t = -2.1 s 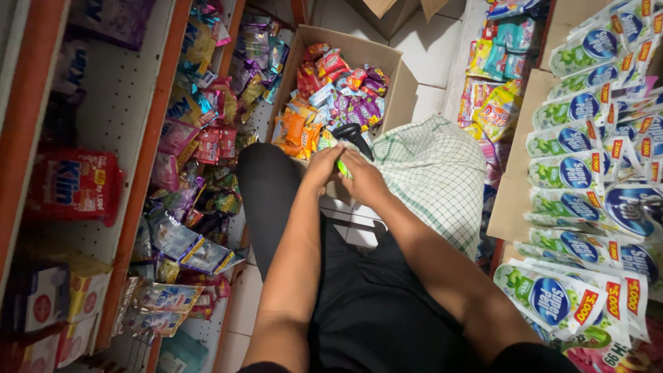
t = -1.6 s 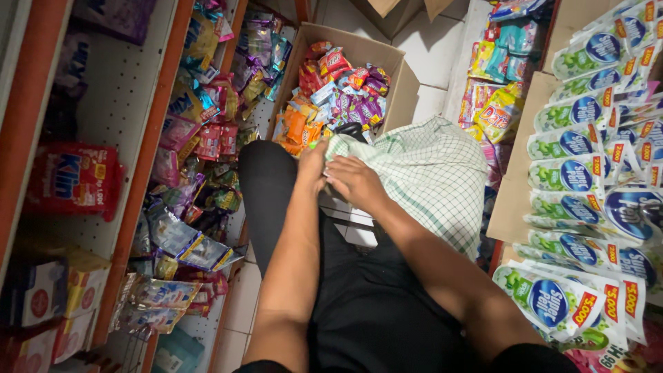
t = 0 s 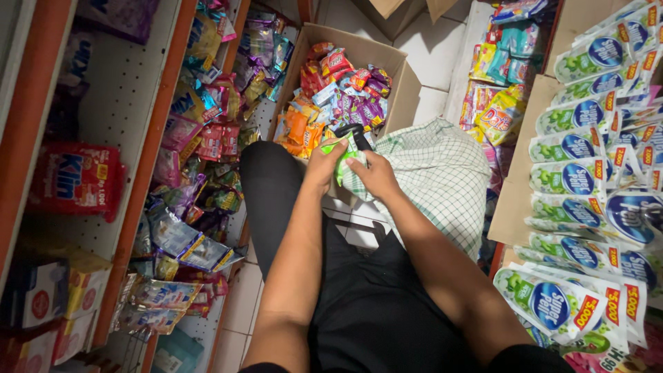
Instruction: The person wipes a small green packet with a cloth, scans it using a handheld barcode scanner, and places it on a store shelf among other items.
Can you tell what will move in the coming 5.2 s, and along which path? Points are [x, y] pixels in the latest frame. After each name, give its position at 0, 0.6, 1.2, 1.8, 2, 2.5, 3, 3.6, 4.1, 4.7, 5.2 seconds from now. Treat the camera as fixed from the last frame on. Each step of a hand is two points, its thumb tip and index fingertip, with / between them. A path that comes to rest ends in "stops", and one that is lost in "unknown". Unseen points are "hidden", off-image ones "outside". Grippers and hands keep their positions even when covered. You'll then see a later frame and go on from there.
small green packet: [338, 157] [346, 163] [355, 160] [352, 154] [355, 159] [360, 159] [355, 149] [337, 158] [350, 153] [348, 144] [351, 156]
left hand: [344, 142]/[347, 144] [353, 151]/[354, 148] [361, 165]/[361, 151] [356, 158]/[358, 146] [359, 161]/[362, 152] [361, 165]/[364, 149] [355, 158]/[354, 144] [336, 139]/[343, 138] [337, 138]/[351, 139] [346, 144]/[345, 137] [356, 158]/[353, 144]
right hand: [349, 162]/[353, 162] [359, 153]/[362, 154] [368, 145]/[369, 149] [366, 146]/[361, 148] [370, 141]/[365, 144] [374, 139]/[369, 143] [369, 142]/[365, 143] [345, 161]/[345, 152] [360, 150]/[366, 148] [391, 136]/[385, 126] [374, 140]/[371, 141]

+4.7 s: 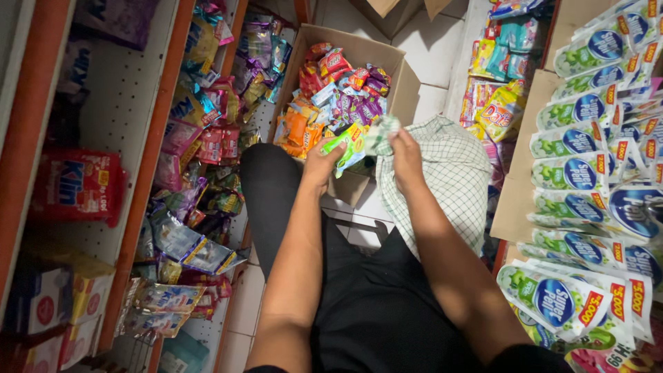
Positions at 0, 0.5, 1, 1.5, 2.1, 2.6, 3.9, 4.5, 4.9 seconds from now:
left hand: [345, 147]/[344, 140] [356, 161]/[352, 146] [344, 150]/[340, 134] [342, 148]/[336, 133] [350, 151]/[353, 155] [352, 159]/[356, 153] [352, 159]/[345, 146] [340, 148]/[338, 139] [343, 149]/[341, 141]
right hand: [389, 136]/[383, 127] [372, 142]/[370, 143] [367, 148]/[364, 146] [357, 159]/[356, 156] [361, 154]/[361, 148] [364, 152]/[362, 148] [376, 140]/[369, 142] [371, 146]/[367, 143] [369, 149]/[368, 146]

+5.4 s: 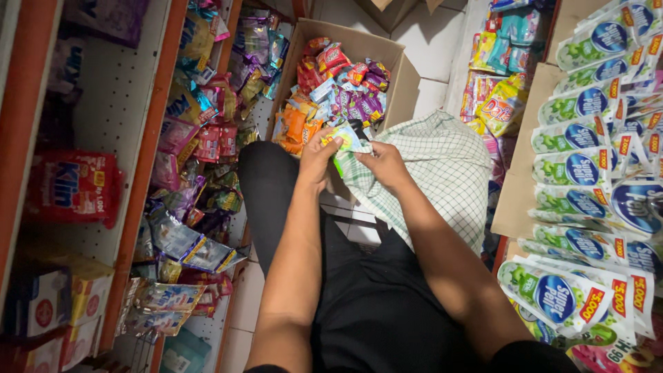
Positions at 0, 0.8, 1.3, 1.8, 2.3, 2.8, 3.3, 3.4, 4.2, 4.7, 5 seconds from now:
small green packet: [346, 142] [348, 149] [338, 144] [330, 133] hidden hidden hidden [334, 135] [342, 145] [330, 138] [335, 153]
left hand: [340, 140]/[338, 129] [351, 147]/[349, 136] [335, 137]/[341, 134] [328, 137]/[336, 134] [333, 137]/[340, 133] [331, 136]/[340, 128] [330, 133]/[339, 131] [336, 138]/[342, 132] [332, 136]/[336, 133] [323, 131]/[332, 128] [334, 136]/[344, 132]
right hand: [357, 155]/[355, 151] [367, 144]/[364, 144] [344, 168]/[343, 147] [333, 180]/[334, 158] [336, 169]/[343, 138] [333, 178]/[333, 157] [337, 169]/[337, 145] [339, 166]/[342, 144] [359, 151]/[360, 147] [336, 172]/[333, 154] [336, 165]/[341, 138]

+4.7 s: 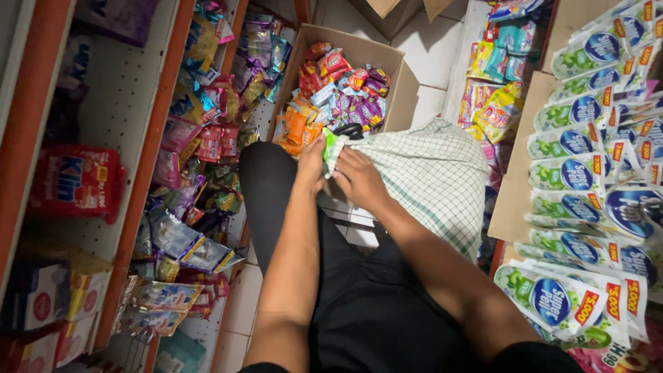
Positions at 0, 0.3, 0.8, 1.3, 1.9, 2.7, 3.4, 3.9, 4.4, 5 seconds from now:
small green packet: [329, 143] [335, 158] [331, 136] [345, 146] [347, 150] [346, 154] [335, 157] [350, 154] [327, 151] [355, 153]
left hand: [323, 137]/[331, 133] [334, 141]/[344, 137] [324, 140]/[335, 139] [337, 144]/[347, 145] [343, 150]/[345, 149] [347, 154]/[349, 157] [323, 139]/[332, 139] [345, 148]/[355, 149] [311, 136]/[322, 133] [350, 151]/[360, 149]
right hand: [336, 176]/[333, 159] [336, 170]/[341, 143] [327, 185]/[331, 162] [346, 158]/[357, 147] [348, 159]/[355, 165] [353, 154]/[358, 156] [344, 173]/[344, 163] [347, 166]/[345, 152] [341, 176]/[342, 167] [350, 165]/[349, 153]

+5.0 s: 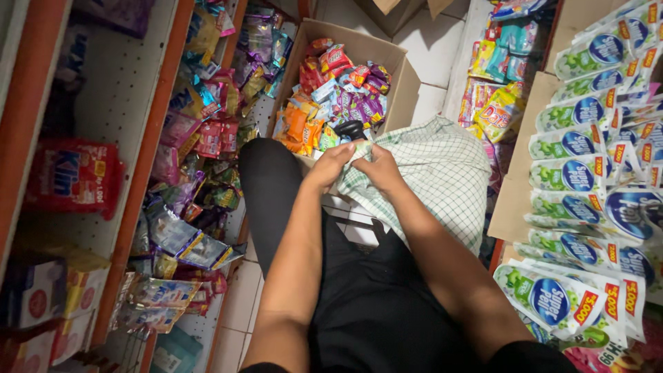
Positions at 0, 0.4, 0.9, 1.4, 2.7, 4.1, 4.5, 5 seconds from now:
small green packet: [358, 149] [354, 156] [338, 146] [326, 155] hidden [338, 156] [327, 141] [346, 140]
left hand: [353, 147]/[364, 146] [349, 144]/[360, 142] [320, 130]/[328, 131] [323, 131]/[334, 136] [320, 130]/[343, 139] [326, 133]/[339, 136] [302, 128]/[316, 125] [334, 134]/[348, 133]
right hand: [354, 161]/[352, 149] [346, 173]/[346, 159] [348, 167]/[349, 160] [337, 181]/[329, 165] [323, 185]/[333, 158] [345, 176]/[345, 165] [367, 147]/[366, 142] [345, 163]/[348, 138]

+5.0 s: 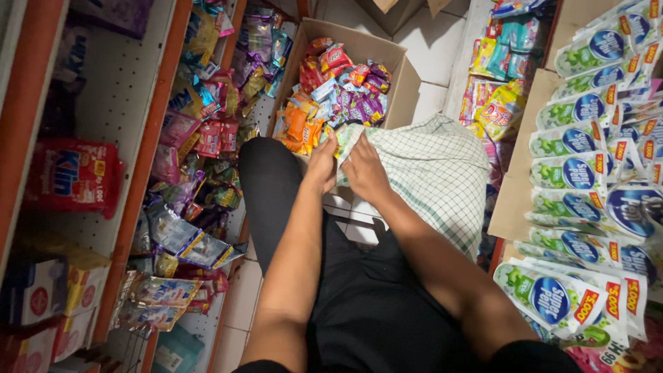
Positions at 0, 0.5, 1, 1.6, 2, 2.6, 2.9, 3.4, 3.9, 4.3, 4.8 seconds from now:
small green packet: [343, 140] [321, 136] [322, 134] [339, 130] [321, 133] [331, 136] [334, 135] [332, 142] [329, 142] [342, 145] [334, 131]
left hand: [330, 134]/[344, 133] [298, 127]/[319, 119] [294, 128]/[317, 118] [320, 128]/[336, 131] [314, 127]/[319, 120] [333, 133]/[333, 124] [341, 134]/[351, 135] [313, 128]/[329, 132] [312, 122]/[323, 123] [316, 120]/[333, 126] [314, 125]/[328, 125]
right hand: [342, 163]/[344, 138] [330, 177]/[334, 149] [332, 170]/[341, 140] [323, 181]/[332, 150] [322, 178]/[328, 147] [339, 164]/[352, 133] [337, 165]/[348, 135] [341, 167]/[352, 143] [348, 167]/[348, 149] [353, 157]/[351, 149] [368, 124]/[367, 124]

